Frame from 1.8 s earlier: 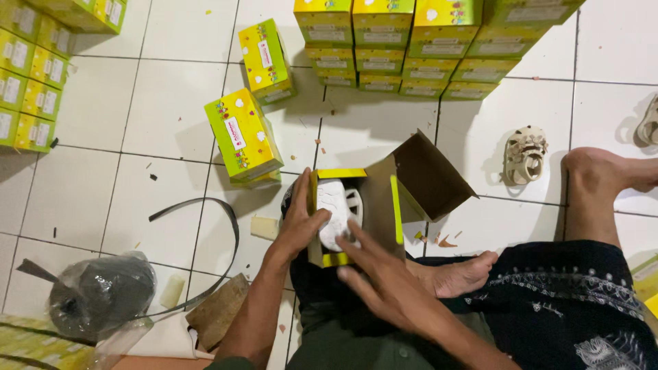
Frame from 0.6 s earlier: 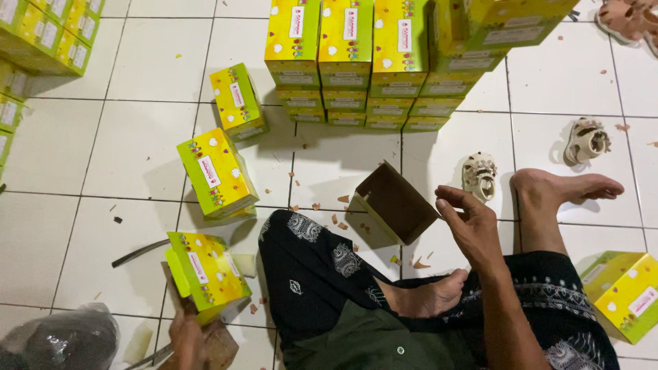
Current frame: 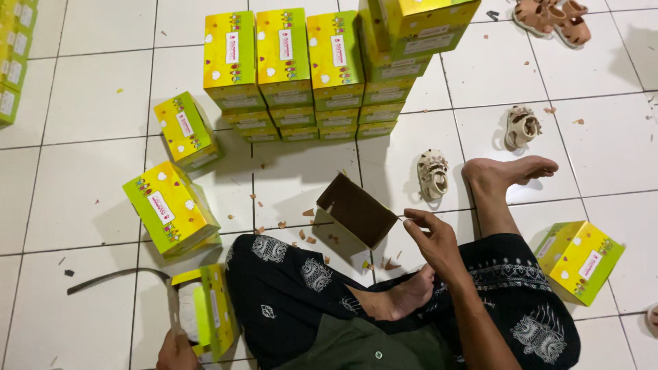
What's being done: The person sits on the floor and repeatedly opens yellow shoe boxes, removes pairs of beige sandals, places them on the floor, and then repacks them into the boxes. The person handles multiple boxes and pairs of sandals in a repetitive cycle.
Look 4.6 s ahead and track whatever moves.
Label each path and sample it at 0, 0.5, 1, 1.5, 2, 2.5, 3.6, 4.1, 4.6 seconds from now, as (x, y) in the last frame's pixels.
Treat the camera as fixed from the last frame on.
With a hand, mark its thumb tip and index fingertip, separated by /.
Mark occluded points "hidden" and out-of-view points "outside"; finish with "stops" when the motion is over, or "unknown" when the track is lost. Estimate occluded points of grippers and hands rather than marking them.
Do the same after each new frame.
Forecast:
yellow-green shoe box: (335, 56) (335, 56) (335, 56) (335, 56) (335, 56) (335, 56) (310, 296) (320, 268) (307, 276)
left hand: (179, 324)/(180, 316) (180, 318)/(182, 309) (176, 315)/(175, 305) (152, 314)/(138, 299) (266, 232)/(249, 213) (262, 259)/(246, 240) (322, 280)/(345, 285) (297, 256)/(314, 241) (298, 268)/(291, 237)
right hand: (407, 224)/(407, 212) (415, 229)/(415, 216) (472, 169)/(453, 163) (449, 168)/(438, 162) (368, 125)/(387, 104) (319, 101)/(361, 65) (378, 324)/(379, 262) (346, 295)/(357, 228) (339, 284)/(340, 243)

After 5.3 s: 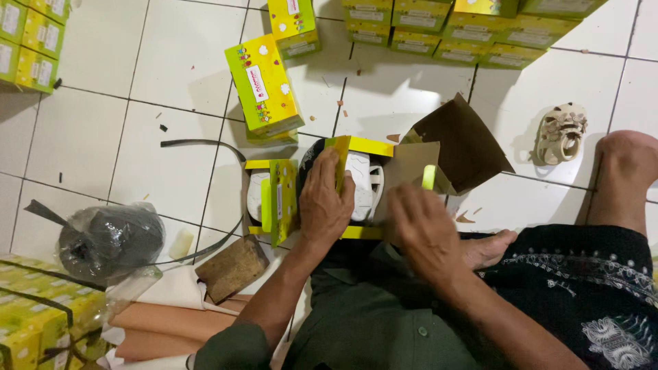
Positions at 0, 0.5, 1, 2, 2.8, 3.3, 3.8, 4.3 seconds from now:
yellow-green shoe box: (365, 189) (365, 189) (362, 201) (382, 207) (378, 205) (376, 204) (371, 204) (389, 202)
beige sandal: (357, 185) (349, 189) (474, 218) (512, 179) (442, 207) (428, 209) (425, 207) (406, 212)
left hand: (346, 173)/(334, 154) (341, 183)/(331, 185) (335, 191)/(327, 179) (347, 193)/(332, 193) (348, 193)/(334, 163) (345, 192)/(331, 164) (347, 193)/(331, 163) (357, 192)/(334, 163)
right hand: (404, 211)/(397, 177) (348, 223)/(359, 171) (548, 214)/(496, 187) (581, 202)/(529, 172) (492, 147)/(458, 183) (465, 144)/(441, 183) (463, 147)/(437, 176) (404, 249)/(426, 210)

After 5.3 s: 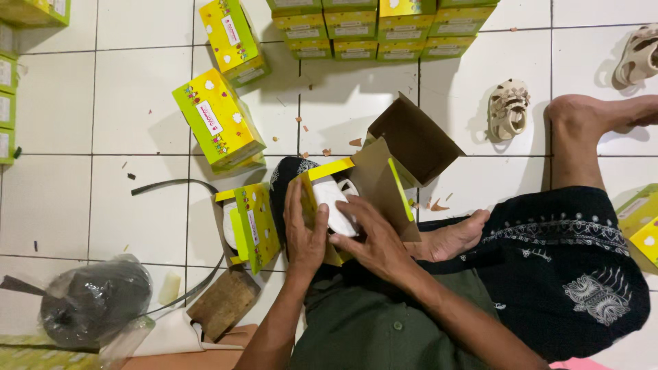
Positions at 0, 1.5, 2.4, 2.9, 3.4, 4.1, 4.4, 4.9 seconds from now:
yellow-green shoe box: (344, 209) (339, 270) (344, 270) (349, 264) (344, 261) (309, 103) stops
yellow-green shoe box: hidden hidden outside outside outside outside outside (539, 34)
beige sandal: (334, 206) (328, 263) hidden hidden hidden hidden hidden hidden
left hand: (324, 207)/(297, 181) (302, 259)/(316, 239) (316, 242)/(332, 236) (326, 246)/(333, 239) (322, 243)/(327, 240) (302, 117)/(288, 100) (306, 103)/(290, 96) (305, 95)/(293, 78)
right hand: (340, 241)/(342, 208) (373, 237)/(362, 228) (366, 244)/(361, 231) (364, 235)/(360, 224) (357, 233)/(360, 223) outside outside (551, 14)/outside

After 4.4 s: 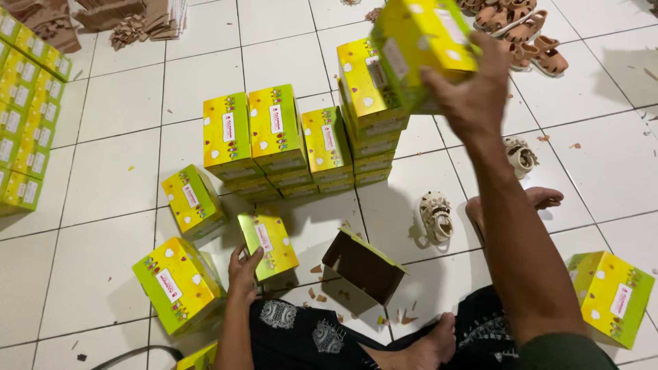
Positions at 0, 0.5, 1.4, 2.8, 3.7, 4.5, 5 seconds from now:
yellow-green shoe box: (424, 49) (439, 167) stops
yellow-green shoe box: (368, 84) (368, 84) (466, 138) (451, 170) stops
yellow-green shoe box: (374, 142) (374, 142) (382, 113) (386, 282) (310, 339) (306, 358) outside
beige sandal: hidden hidden hidden (377, 270) hidden (346, 348) (376, 294)
left hand: (262, 245)/(247, 238) (258, 243)/(245, 230) (398, 129)/(347, 96) (321, 321)/(301, 244) (266, 342)/(285, 317) (289, 352)/(259, 322) (275, 364)/(256, 330)
right hand: (429, 79)/(469, 42) (436, 149)/(477, 125) (442, 168)/(460, 148) (435, 268)/(410, 251) (326, 358)/(325, 318) (378, 336)/(365, 332) (424, 289)/(395, 291)

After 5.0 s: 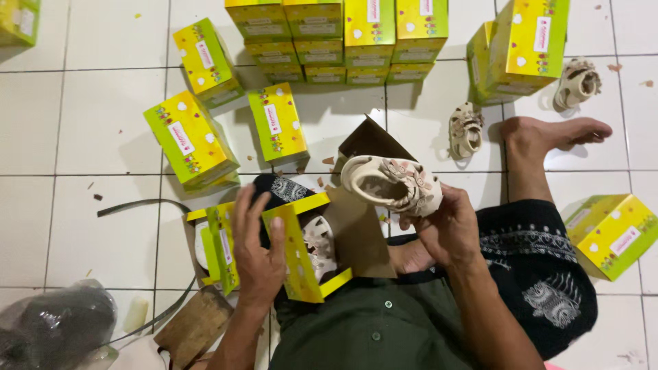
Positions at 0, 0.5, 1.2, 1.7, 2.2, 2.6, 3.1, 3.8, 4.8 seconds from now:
yellow-green shoe box: (308, 247) (348, 244) (348, 244) (351, 235) (330, 248) (298, 252) (308, 259) (306, 249) (312, 210)
beige sandal: (392, 185) (318, 189) (311, 198) (428, 215) (482, 219) outside (639, 310) (610, 301) (610, 301)
beige sandal: (319, 247) (319, 247) (319, 247) (319, 247) (319, 247) (319, 247) (319, 247) (294, 255) (515, 300)
left hand: (286, 221)/(270, 191) (294, 187)/(312, 172) (281, 190)/(319, 177) (347, 189)/(347, 174) (321, 213)/(314, 199) (288, 229)/(290, 203) (289, 229)/(290, 202) (274, 220)/(271, 212) (259, 206)/(254, 201)
right hand: (444, 186)/(413, 183) (351, 216)/(360, 181) (336, 225)/(338, 202) (441, 235)/(436, 218) (495, 241)/(494, 230) (648, 338)/(655, 332) (547, 267)/(542, 258) (305, 263)/(306, 237) unknown

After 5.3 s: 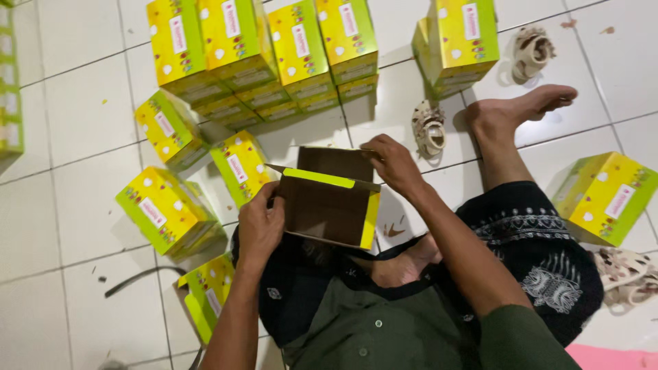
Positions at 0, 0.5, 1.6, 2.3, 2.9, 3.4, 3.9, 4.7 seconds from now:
yellow-green shoe box: (327, 209) (321, 188) (329, 148) stops
beige sandal: (429, 129) (429, 129) (433, 133) (376, 219) (365, 216) (345, 210) (345, 211) (368, 182)
beige sandal: (532, 53) (532, 53) (464, 121) (427, 195) (414, 188) (390, 208) (393, 207) (418, 205)
left hand: (277, 197)/(276, 184) (279, 183)/(273, 166) (288, 198)/(278, 183) (345, 196)/(387, 190) (334, 197)/(377, 188) (320, 196)/(358, 183) (316, 200)/(355, 190) (436, 253)/(358, 195)
right hand: (366, 156)/(362, 147) (494, 109)/(511, 96) (447, 144)/(458, 145) (425, 243)/(456, 206) (416, 228)/(438, 200) (399, 257)/(430, 228) (403, 247)/(429, 214) (415, 221)/(393, 204)

